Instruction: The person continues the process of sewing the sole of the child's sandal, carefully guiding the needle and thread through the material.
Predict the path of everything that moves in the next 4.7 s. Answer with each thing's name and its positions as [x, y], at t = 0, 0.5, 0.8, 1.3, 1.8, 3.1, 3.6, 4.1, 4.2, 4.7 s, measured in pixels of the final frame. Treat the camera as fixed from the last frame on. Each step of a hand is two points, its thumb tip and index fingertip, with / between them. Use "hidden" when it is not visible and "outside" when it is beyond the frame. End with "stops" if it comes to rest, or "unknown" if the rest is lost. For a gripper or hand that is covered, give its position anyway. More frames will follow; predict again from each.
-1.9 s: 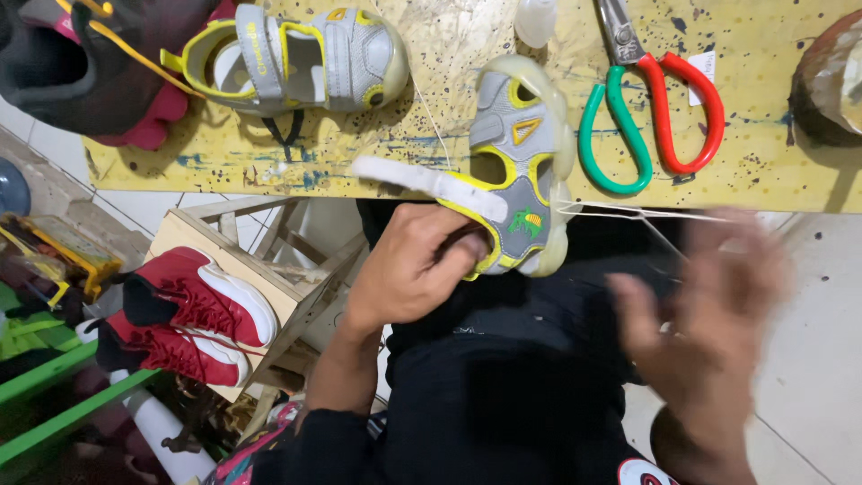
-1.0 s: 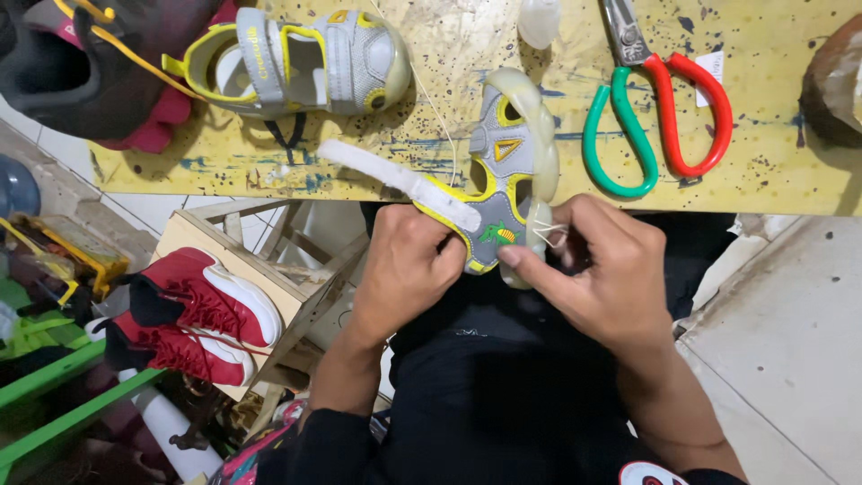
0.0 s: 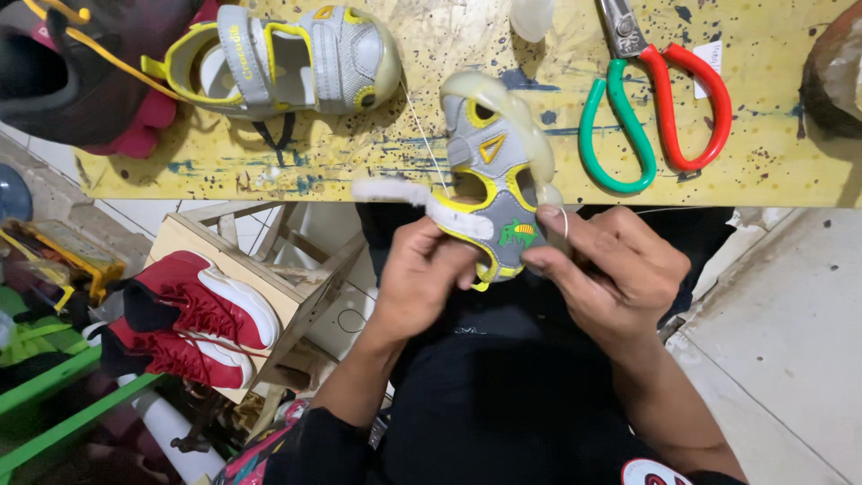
gray and yellow child's sandal: [496, 182] [512, 171] [512, 169] [510, 167] [513, 170] [548, 161] [547, 157] [553, 157] [554, 157] [566, 160]
white sewing thread: [564, 222] [567, 214] [562, 224] [558, 227] [564, 219] [400, 204] stops
left hand: [476, 250]/[487, 231] [487, 234]/[490, 240] [477, 230]/[469, 246] [470, 231]/[445, 246] [471, 232]/[444, 254] [526, 273]/[500, 234] [526, 266]/[511, 236] [530, 265]/[512, 237] [532, 266]/[513, 240] [529, 261]/[528, 245]
right hand: [524, 250]/[553, 210] [522, 242]/[585, 232] [516, 231]/[574, 246] [511, 225]/[567, 244] [517, 226]/[567, 243] [598, 272]/[570, 238] [578, 247]/[563, 233] [581, 246]/[566, 229] [583, 247]/[567, 230] [580, 242]/[583, 196]

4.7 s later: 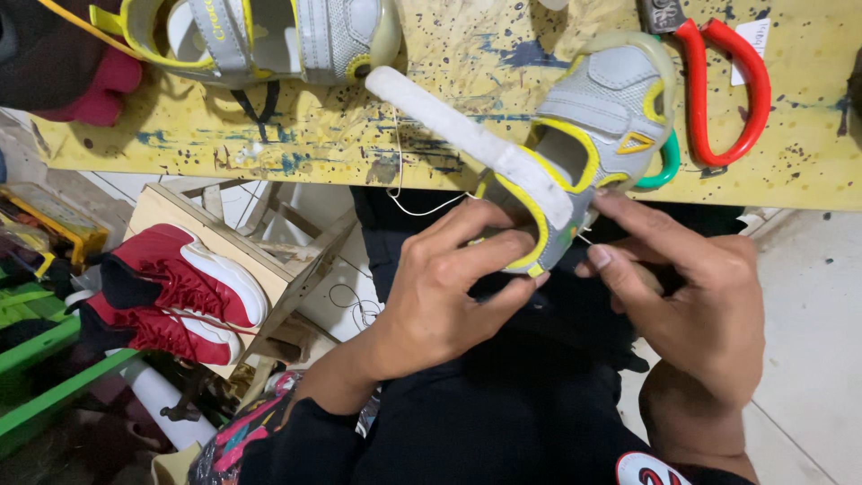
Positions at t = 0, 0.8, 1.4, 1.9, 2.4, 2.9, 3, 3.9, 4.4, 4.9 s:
gray and yellow child's sandal: [586, 155] [609, 162] [610, 166] [609, 167] [607, 169] [609, 167] [608, 169] [586, 168] [590, 154] [589, 148]
white sewing thread: [397, 191] [397, 191] [397, 191] [397, 191] [397, 191] [397, 191] [397, 191] [397, 191] [409, 201] [428, 196]
left hand: [537, 267]/[537, 251] [527, 254]/[551, 233] [525, 255]/[537, 244] [527, 255]/[536, 246] [532, 256]/[554, 230] [534, 257]/[542, 245] [533, 254]/[537, 246] [520, 262]/[498, 226] [543, 230]/[545, 213] [534, 262]/[542, 261]
right hand: [593, 246]/[601, 196] [598, 240]/[616, 244] [600, 236]/[613, 234] [595, 231]/[622, 257] [591, 222]/[612, 243] [591, 235]/[622, 232] [590, 237]/[625, 230] [602, 226]/[620, 213] [606, 219]/[620, 220] [608, 231]/[618, 242]

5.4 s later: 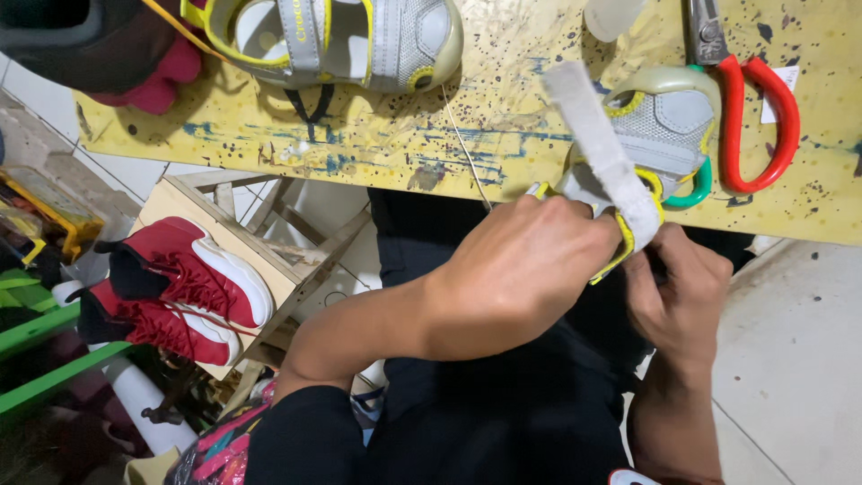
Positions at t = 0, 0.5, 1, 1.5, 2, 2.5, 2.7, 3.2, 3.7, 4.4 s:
gray and yellow child's sandal: [638, 167] [641, 168] [641, 173] [580, 187] [581, 179] [591, 180] [584, 179] [561, 165] [557, 176] [567, 171]
white sewing thread: [481, 191] [476, 187] [660, 245] [607, 270] [601, 233] [647, 258] [620, 248] [588, 247] [591, 251] [593, 243]
stitching awl needle: hidden hidden [691, 255] [637, 290] hidden hidden hidden hidden hidden hidden
left hand: [586, 254]/[588, 250] [590, 237]/[585, 237] [580, 231]/[592, 221] [509, 245]/[506, 253] [504, 225]/[500, 231] [514, 220]/[503, 239] [505, 225]/[513, 231] [424, 217]/[446, 240] [490, 244]/[496, 255] [532, 238]/[500, 262]
right hand: [634, 242]/[649, 268] [636, 244]/[650, 279] [710, 259]/[703, 264] [653, 311]/[638, 304] [608, 294]/[613, 244] [744, 328]/[818, 296] [638, 322]/[718, 245] [549, 252]/[617, 303] [573, 258]/[600, 256] [566, 257]/[620, 273]

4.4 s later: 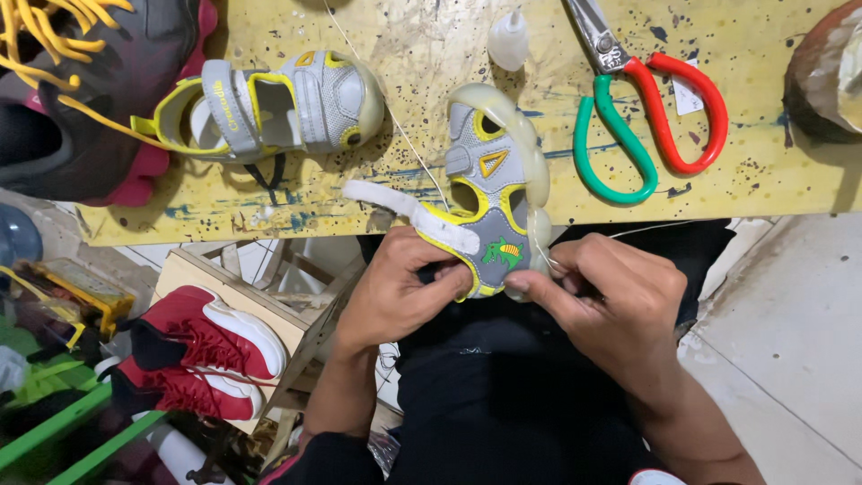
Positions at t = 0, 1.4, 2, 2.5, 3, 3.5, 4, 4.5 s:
gray and yellow child's sandal: [492, 195] [499, 200] [532, 187] [534, 187] [539, 188] [541, 188] [548, 184] [565, 187]
white sewing thread: [544, 253] [541, 263] [401, 244] stops
stitching awl needle: hidden hidden hidden [548, 279] [552, 277] [555, 278] [559, 276] [568, 275]
left hand: [472, 262]/[446, 289] [479, 332]/[466, 300] [505, 295]/[498, 266] [509, 297]/[502, 267] [527, 289]/[507, 271] [528, 288]/[510, 271] [531, 289]/[517, 271] [542, 285]/[536, 277]
right hand: [507, 275]/[562, 281] [527, 290]/[533, 279] [639, 316]/[618, 277] [563, 289]/[546, 270] [564, 291]/[548, 264] [568, 288]/[547, 263] [573, 287]/[550, 264] [585, 287]/[583, 238]

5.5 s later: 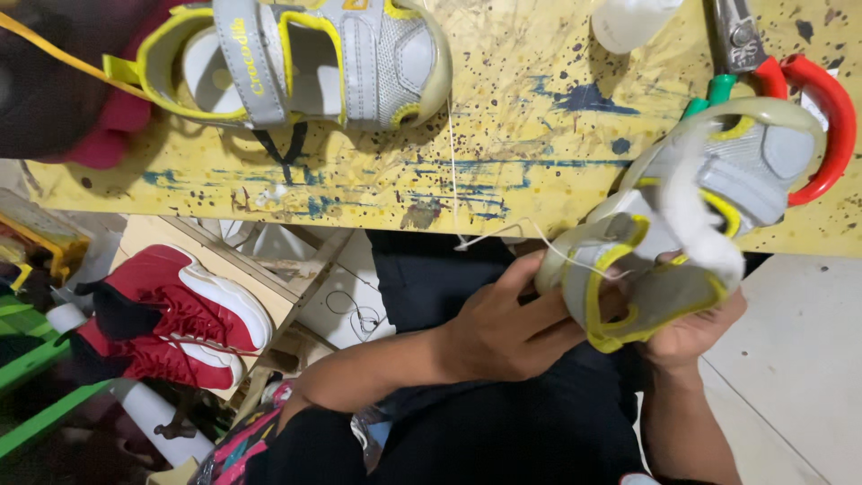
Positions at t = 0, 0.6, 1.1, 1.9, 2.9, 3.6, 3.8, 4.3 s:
gray and yellow child's sandal: [680, 218] [681, 206] [687, 211] [676, 207] [666, 202] [737, 272] [699, 232] [709, 245]
white sewing thread: [463, 242] [496, 255] [503, 260] [501, 255] [499, 258] [497, 253] [480, 214] [650, 339]
left hand: [590, 321]/[606, 300] [609, 313]/[633, 290] [615, 329]/[640, 298] [604, 313]/[632, 296] [613, 309]/[640, 296] [653, 353]/[647, 328] [635, 304]/[628, 291] [648, 344]/[642, 346]
right hand: [729, 289]/[692, 242] [636, 262]/[667, 246] [634, 255]/[660, 239] [712, 239]/[678, 227] [628, 247]/[669, 263] [707, 312]/[767, 319] [716, 318]/[733, 313] [721, 328]/[722, 310]

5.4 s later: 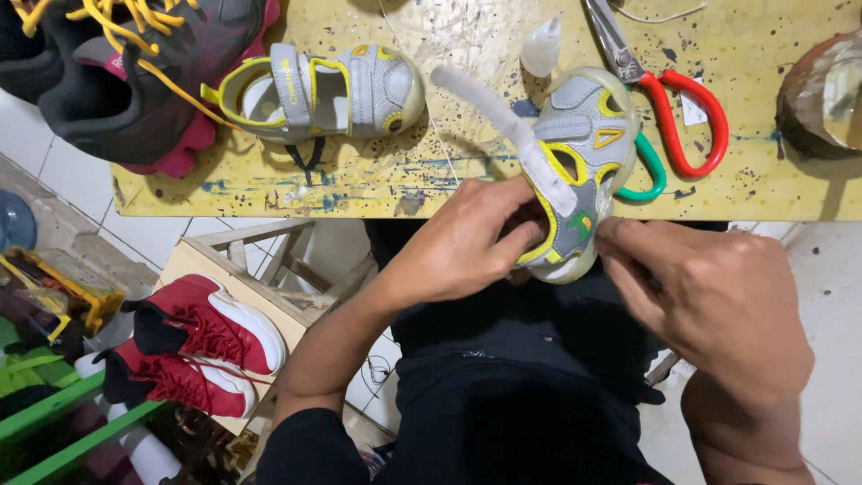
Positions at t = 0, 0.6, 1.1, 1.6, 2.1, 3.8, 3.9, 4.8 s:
gray and yellow child's sandal: [576, 175] [552, 163] [573, 172] [568, 172] [579, 181] [530, 158] [527, 160] [515, 160]
white sewing thread: [447, 159] [605, 239] [642, 227] [623, 241] [619, 231] hidden hidden [583, 224]
stitching awl needle: hidden [658, 251] [686, 234] [652, 256] hidden hidden hidden hidden
left hand: [531, 224]/[543, 219] [575, 261]/[502, 239] [531, 223]/[513, 234] [517, 225]/[502, 236] [516, 226]/[511, 235] [489, 206]/[491, 232] [489, 205]/[489, 231] [405, 235]/[417, 266]
right hand: [609, 243]/[618, 255] [711, 289]/[668, 255] [697, 249]/[696, 242] [662, 265]/[653, 246] [629, 288]/[620, 258] unknown

